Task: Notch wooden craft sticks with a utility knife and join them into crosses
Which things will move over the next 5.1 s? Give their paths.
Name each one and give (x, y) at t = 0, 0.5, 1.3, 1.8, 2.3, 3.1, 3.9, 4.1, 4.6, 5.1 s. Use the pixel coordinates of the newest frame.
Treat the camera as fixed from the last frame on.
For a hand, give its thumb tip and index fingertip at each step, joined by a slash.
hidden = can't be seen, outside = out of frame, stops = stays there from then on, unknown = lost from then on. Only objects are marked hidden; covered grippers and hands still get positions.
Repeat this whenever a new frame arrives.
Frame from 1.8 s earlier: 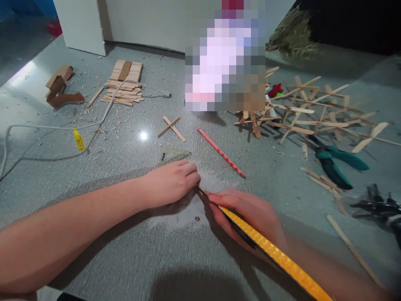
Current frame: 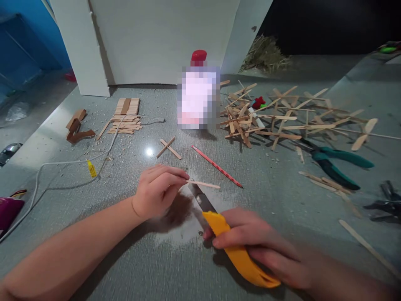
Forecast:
yellow utility knife: (227, 238) (228, 244) (230, 245) (229, 246) (229, 242) (230, 231) (244, 236) (244, 237) (241, 237) (239, 236)
wooden craft stick: (202, 184) (198, 187) (197, 186) (196, 188) (203, 184) (200, 174) (206, 183) (207, 183) (204, 183) (186, 163)
left hand: (181, 182)/(185, 187) (186, 181)/(189, 180) (185, 181)/(188, 179) (179, 178)/(185, 177) (166, 159)/(170, 156) (183, 176)/(186, 175) (190, 189)/(194, 187) (190, 189)/(194, 189) (189, 190)/(193, 189) (175, 167)/(176, 168)
right hand: (252, 259)/(216, 249) (236, 258)/(216, 253) (235, 255)/(216, 252) (232, 256)/(216, 254) (236, 252)/(218, 250) (234, 235)/(221, 205) (226, 218)/(204, 201) (226, 218)/(206, 202) (221, 220)/(198, 204) (224, 219)/(198, 201)

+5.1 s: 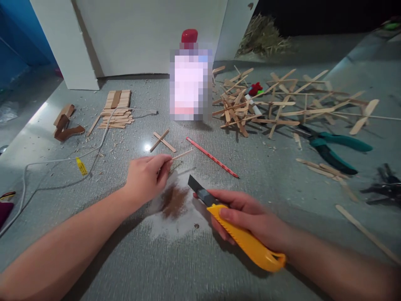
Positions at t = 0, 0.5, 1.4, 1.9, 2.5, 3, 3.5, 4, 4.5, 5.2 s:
yellow utility knife: (234, 227) (231, 226) (230, 227) (229, 228) (229, 227) (227, 227) (229, 226) (225, 226) (225, 227) (227, 224)
wooden craft stick: (179, 156) (195, 174) (195, 178) (195, 178) (199, 183) (199, 178) (200, 178) (200, 179) (198, 180) (187, 159)
left hand: (168, 161)/(169, 162) (179, 175)/(184, 177) (178, 179)/(182, 183) (175, 178)/(181, 184) (177, 181)/(183, 187) (184, 185)/(184, 189) (178, 184)/(185, 186) (181, 185)/(184, 184) (181, 186)/(183, 186) (172, 167)/(175, 168)
right hand: (218, 211)/(193, 194) (212, 211)/(190, 198) (211, 211)/(191, 200) (210, 212)/(192, 199) (211, 214)/(190, 204) (211, 213)/(192, 203) (213, 211)/(192, 203) (208, 225)/(190, 201) (207, 224)/(188, 206) (211, 226)/(196, 207)

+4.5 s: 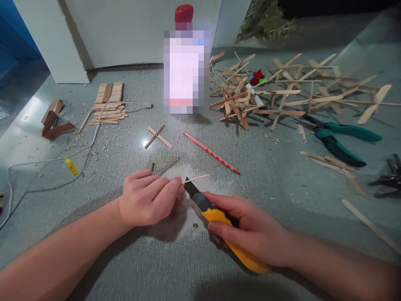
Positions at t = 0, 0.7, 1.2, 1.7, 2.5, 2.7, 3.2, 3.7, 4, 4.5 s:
yellow utility knife: (224, 228) (225, 225) (225, 226) (226, 223) (231, 223) (230, 223) (229, 222) (228, 220) (228, 220) (229, 216)
wooden craft stick: (194, 179) (183, 156) (189, 162) (188, 165) (191, 164) (195, 165) (196, 167) (196, 168) (196, 169) (192, 177)
left hand: (177, 186)/(178, 186) (166, 166)/(169, 167) (173, 176)/(172, 179) (173, 178)/(174, 182) (176, 170)/(179, 171) (177, 173)/(179, 174) (180, 178)/(186, 177) (181, 180)/(187, 179) (181, 182)/(188, 179) (177, 181)/(178, 183)
right hand: (205, 227)/(185, 206) (209, 229)/(193, 208) (210, 238)/(190, 207) (213, 232)/(190, 204) (218, 226)/(190, 196) (218, 222)/(190, 195) (222, 219)/(198, 206) (220, 217)/(197, 209) (220, 217)/(195, 209) (224, 207)/(196, 194)

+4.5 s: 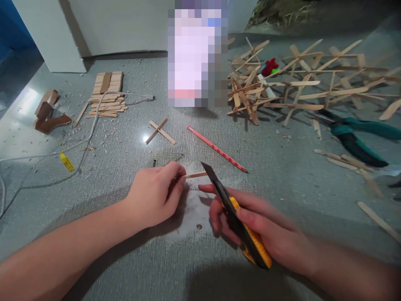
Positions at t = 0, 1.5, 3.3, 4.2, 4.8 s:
yellow utility knife: (238, 219) (262, 228) (260, 235) (250, 244) (255, 242)
wooden craft stick: (197, 175) (198, 197) (193, 205) stops
left hand: (180, 179)/(181, 181) (197, 220)/(193, 217) (190, 215)/(209, 192) (194, 214)/(210, 192) (193, 215)/(209, 191)
right hand: (232, 209)/(201, 194) (241, 218)/(232, 207) (228, 213)/(212, 213) (224, 221)/(207, 220) (225, 219)/(210, 220)

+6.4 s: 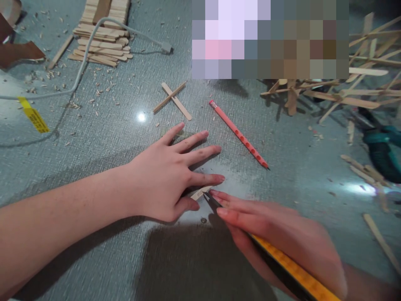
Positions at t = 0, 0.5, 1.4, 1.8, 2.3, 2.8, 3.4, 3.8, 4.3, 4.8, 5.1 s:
yellow utility knife: (271, 254) (269, 251) (271, 256) (281, 254) (276, 258) (278, 258) (283, 259) (276, 256) (273, 256) (267, 258) (266, 260)
right hand: (236, 218)/(221, 218) (235, 222)/(217, 217) (234, 219)/(217, 219) (237, 215)/(222, 215) (232, 223)/(217, 218) (239, 222)/(221, 219) (232, 221)/(218, 222) (231, 219)/(216, 220) (231, 219)/(215, 218) (231, 223)/(213, 221) (228, 225)/(212, 225)

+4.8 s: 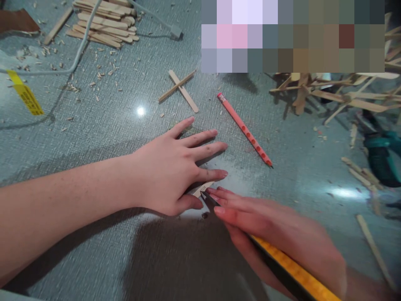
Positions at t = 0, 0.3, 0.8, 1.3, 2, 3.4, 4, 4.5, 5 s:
yellow utility knife: (271, 254) (270, 256) (278, 257) (268, 259) (272, 256) (274, 259) (326, 266) hidden hidden
wooden craft stick: (200, 190) (201, 188) (202, 188) (202, 188) (202, 188) (201, 188) (200, 192) (196, 193) (199, 182)
left hand: (200, 201)/(224, 178) (199, 200)/(225, 178) (199, 202)/(225, 177) (200, 200)/(224, 177) (199, 201)/(224, 178) (198, 201)/(224, 178) (207, 213)/(217, 174) (194, 183)/(202, 175) (209, 196)/(203, 167)
right hand: (233, 218)/(216, 216) (231, 220)/(215, 220) (236, 217)/(218, 217) (232, 226)/(215, 219) (231, 218)/(214, 216) (231, 220)/(212, 217) (249, 219)/(234, 218) unknown

